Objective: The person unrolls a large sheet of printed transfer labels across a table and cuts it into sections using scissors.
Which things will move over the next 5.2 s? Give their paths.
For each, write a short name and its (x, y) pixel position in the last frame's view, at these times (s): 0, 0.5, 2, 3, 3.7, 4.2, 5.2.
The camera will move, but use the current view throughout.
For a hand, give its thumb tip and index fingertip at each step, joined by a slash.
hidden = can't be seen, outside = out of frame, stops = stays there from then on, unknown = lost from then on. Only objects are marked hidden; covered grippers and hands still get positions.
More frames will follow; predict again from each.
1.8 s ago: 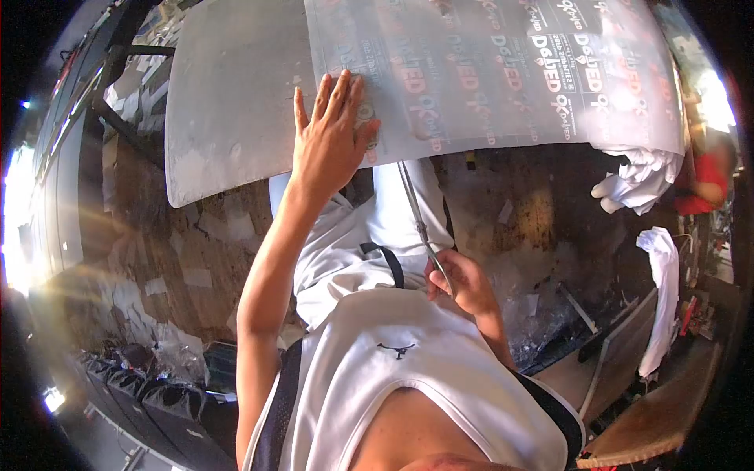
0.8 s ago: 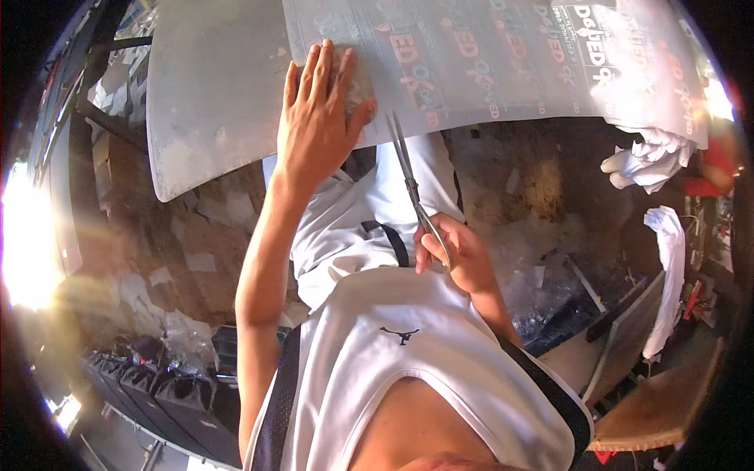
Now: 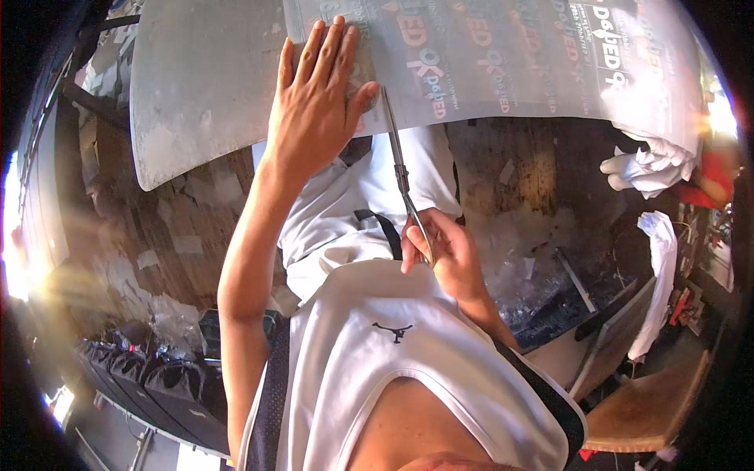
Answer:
large metal scissors: (402, 175) (397, 159) (399, 98) (385, 74) (380, 55) (374, 36) outside
translucent printed label sheet: (495, 57) (488, 50) (466, 35) (462, 34) (457, 28) (455, 22) outside
left hand: (374, 85)/(354, 33) (374, 84)/(350, 31) (355, 80)/(350, 29) (356, 86)/(347, 35) stops
right hand: (411, 228)/(406, 239) (410, 213)/(403, 226) (415, 141)/(412, 158) (400, 111)/(395, 134) (397, 90)/(391, 112) (389, 66)/(384, 91) outside/(365, 7)

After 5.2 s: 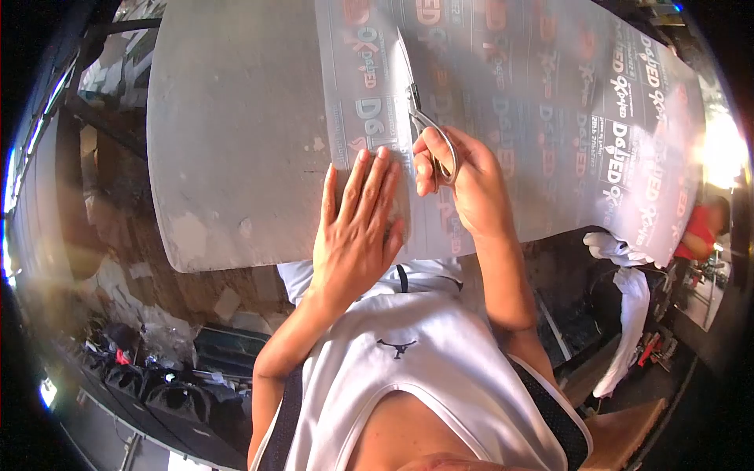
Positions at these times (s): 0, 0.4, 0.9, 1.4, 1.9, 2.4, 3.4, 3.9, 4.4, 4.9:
large metal scissors: (415, 100) (414, 75) (414, 46) (411, 31) (410, 18) outside (512, 234) (423, 268) (427, 264) (462, 289)
translucent printed label sheet: (518, 120) (521, 113) (524, 105) (526, 98) (531, 94) (536, 91) (609, 185) (610, 199) (604, 203) (585, 193)
right hand: (433, 129)/(417, 154) (432, 102)/(418, 128) (430, 72)/(422, 99) (427, 55)/(419, 82) (422, 38)/(413, 64) (419, 4)/(410, 31) (470, 289)/(487, 280) (468, 262)/(477, 268) (439, 270)/(467, 273) (438, 326)/(455, 309)

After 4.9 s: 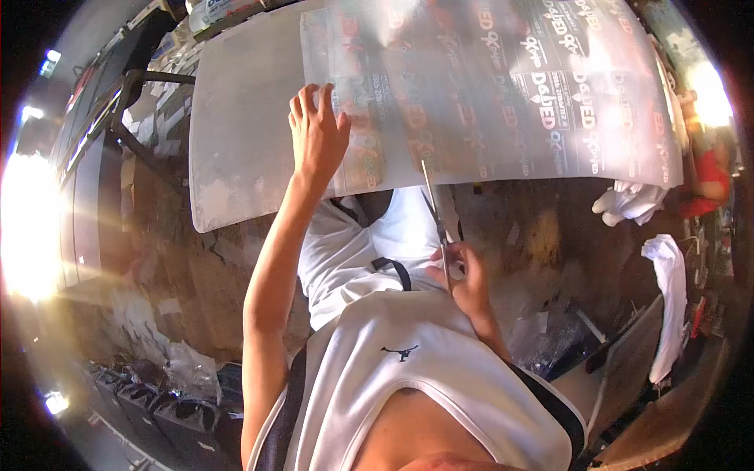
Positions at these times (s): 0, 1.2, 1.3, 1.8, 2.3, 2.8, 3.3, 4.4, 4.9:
large metal scissors: (441, 230) (411, 236) (410, 233) (404, 221) (402, 219) (401, 223) (403, 223) (398, 200) (399, 186)
translucent printed label sheet: (495, 88) (472, 111) (473, 112) (470, 116) (465, 120) (461, 123) (457, 126) (447, 124) (445, 121)
left hand: (341, 115)/(329, 97) (380, 165)/(362, 118) (382, 166)/(363, 118) (385, 174)/(370, 122) (387, 174)/(370, 122) unknown
right hand: (425, 271)/(441, 255) (414, 276)/(411, 276) (412, 273)/(411, 274) (407, 259)/(404, 264) (407, 257)/(402, 264) (407, 261)/(403, 270) (408, 260)/(405, 271) (404, 232)/(402, 245) (404, 220)/(403, 233)

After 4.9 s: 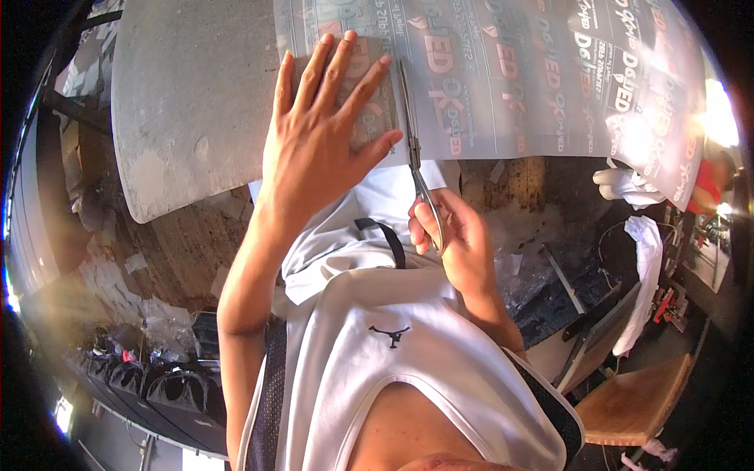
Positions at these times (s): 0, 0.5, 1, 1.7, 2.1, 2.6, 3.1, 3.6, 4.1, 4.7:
large metal scissors: (415, 152) (413, 139) (412, 126) (406, 107) (405, 96) (403, 80) (401, 65) (400, 47) (397, 15) outside
translucent printed label sheet: (504, 77) (501, 72) (496, 66) (490, 62) (490, 58) (487, 49) (483, 42) (482, 32) (489, 12) hidden
right hand: (420, 205)/(415, 219) (419, 190)/(413, 204) (421, 180)/(415, 195) (418, 155)/(412, 178) (419, 143)/(411, 166) (419, 124)/(411, 151) (418, 108)/(410, 132) (415, 85)/(409, 109) (413, 43)/(407, 72) outside/(395, 16)

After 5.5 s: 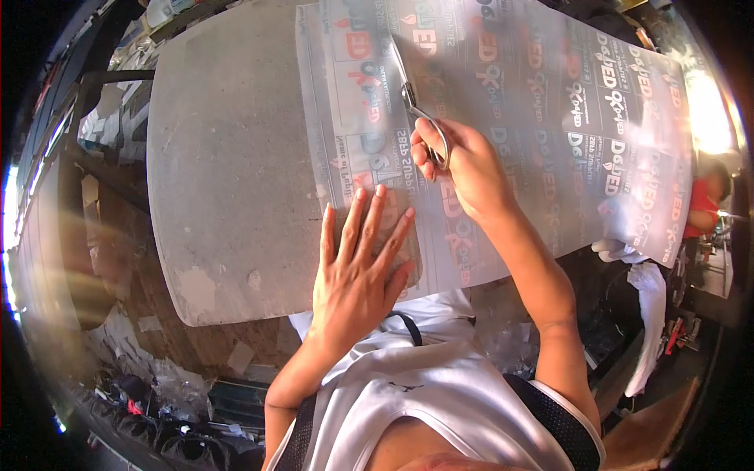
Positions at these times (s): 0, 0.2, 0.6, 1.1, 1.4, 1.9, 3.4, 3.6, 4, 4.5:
large metal scissors: (410, 98) (409, 91) (407, 82) (405, 74) (404, 60) (399, 10) (626, 358) (592, 348) (586, 298) (612, 272)
translucent printed label sheet: hidden hidden hidden hidden hidden (557, 127) (637, 323) (625, 270) (623, 294) (587, 241)
right hand: (422, 120)/(416, 145) (420, 113)/(417, 139) (417, 103)/(413, 127) (415, 94)/(410, 119) (413, 79)/(408, 105) (397, 17)/(394, 42) (575, 408)/(574, 375) (544, 400)/(544, 371) (548, 328)/(551, 324) (602, 262)/(598, 261)

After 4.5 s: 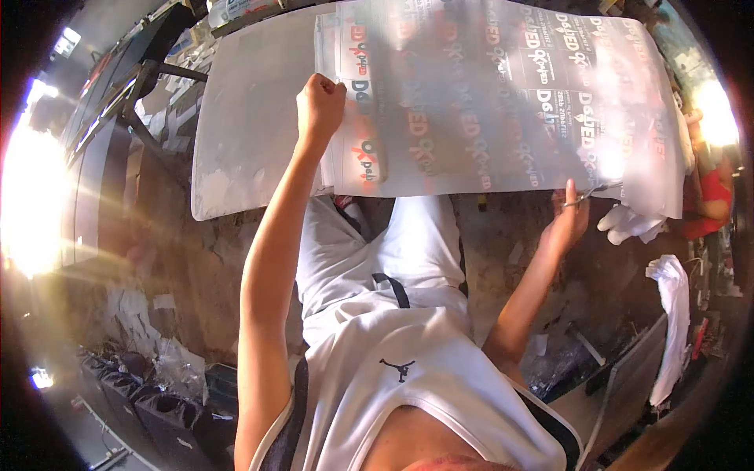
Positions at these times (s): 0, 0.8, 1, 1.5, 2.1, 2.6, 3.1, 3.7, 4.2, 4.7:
large metal scissors: (589, 194) (597, 200) (496, 228) (418, 256) (408, 227) (407, 229) (408, 220) (406, 196) (406, 186) (405, 174)
translucent printed label sheet: (492, 97) (469, 101) (472, 107) (461, 119) (457, 122) (447, 126) (436, 113) (432, 105) (421, 108) (418, 112)
left hand: (339, 86)/(331, 92) (392, 142)/(380, 101) (394, 142)/(380, 102) (387, 149)/(385, 109) (390, 160)/(383, 108) (389, 160)/(383, 107) (388, 162)/(381, 105) stops
right hand: (573, 182)/(572, 187) (580, 198)/(572, 208) (489, 261)/(486, 276) (418, 298)/(427, 302) (411, 262)/(407, 275) (409, 265)/(406, 278) (410, 256)/(408, 270) (411, 227)/(409, 245) (411, 215)/(409, 234) (410, 203)/(408, 220)

